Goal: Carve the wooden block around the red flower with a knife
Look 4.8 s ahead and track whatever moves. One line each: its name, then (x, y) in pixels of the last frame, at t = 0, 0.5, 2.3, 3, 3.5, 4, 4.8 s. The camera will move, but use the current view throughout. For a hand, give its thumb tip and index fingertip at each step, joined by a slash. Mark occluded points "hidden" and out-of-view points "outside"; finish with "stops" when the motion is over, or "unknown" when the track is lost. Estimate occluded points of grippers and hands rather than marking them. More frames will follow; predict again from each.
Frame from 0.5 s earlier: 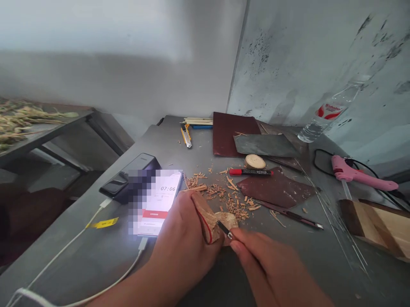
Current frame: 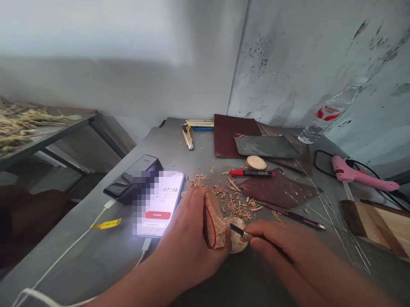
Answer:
wooden block with red flower outline: (215, 222) (223, 237) (220, 235) (220, 234) (221, 238) stops
wooden-handled carving knife: (247, 236) (251, 242) (244, 242) (241, 243) stops
left hand: (221, 230)/(216, 203) (213, 250)/(239, 203) (214, 237)/(240, 211) (214, 235)/(237, 209) (220, 237)/(241, 215) (217, 240)/(241, 215) (220, 238)/(239, 213)
right hand: (252, 238)/(249, 260) (254, 247)/(248, 257) (249, 248)/(245, 250) (244, 246)/(249, 262) (246, 251)/(249, 257) (246, 255)/(245, 250) (242, 247)/(251, 260)

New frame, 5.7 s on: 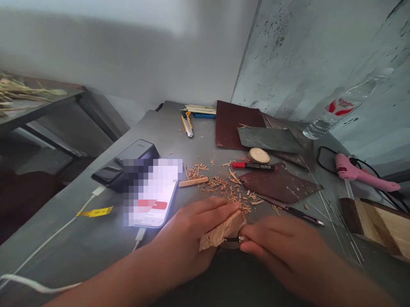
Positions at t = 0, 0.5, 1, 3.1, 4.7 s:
wooden block with red flower outline: (222, 230) (221, 223) (216, 222) (221, 226) (227, 236)
wooden-handled carving knife: (241, 239) (239, 239) (251, 232) hidden (275, 226)
left hand: (219, 232)/(242, 208) (216, 229)/(243, 203) (218, 228)/(237, 208) (231, 241)/(232, 236) (225, 240)/(252, 220)

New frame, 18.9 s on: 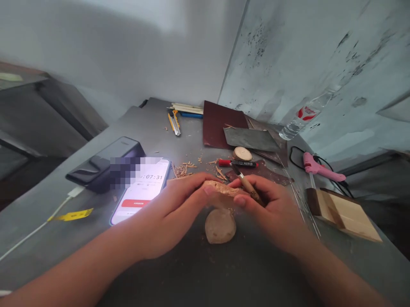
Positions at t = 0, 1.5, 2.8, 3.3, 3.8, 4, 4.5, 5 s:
wooden block with red flower outline: (224, 194) (211, 193) (208, 186) stops
wooden-handled carving knife: (249, 187) (262, 195) (250, 156) (247, 158) (245, 164) (260, 149) (258, 150) (256, 154)
left hand: (217, 186)/(227, 191) (212, 198)/(221, 187) (200, 184)/(217, 176) stops
right hand: (230, 197)/(228, 191) (259, 204)/(254, 194) (275, 107)/(251, 168) (271, 117)/(241, 167) (262, 127)/(245, 172) (281, 103)/(262, 164) (279, 106)/(259, 165) (280, 104)/(267, 166)

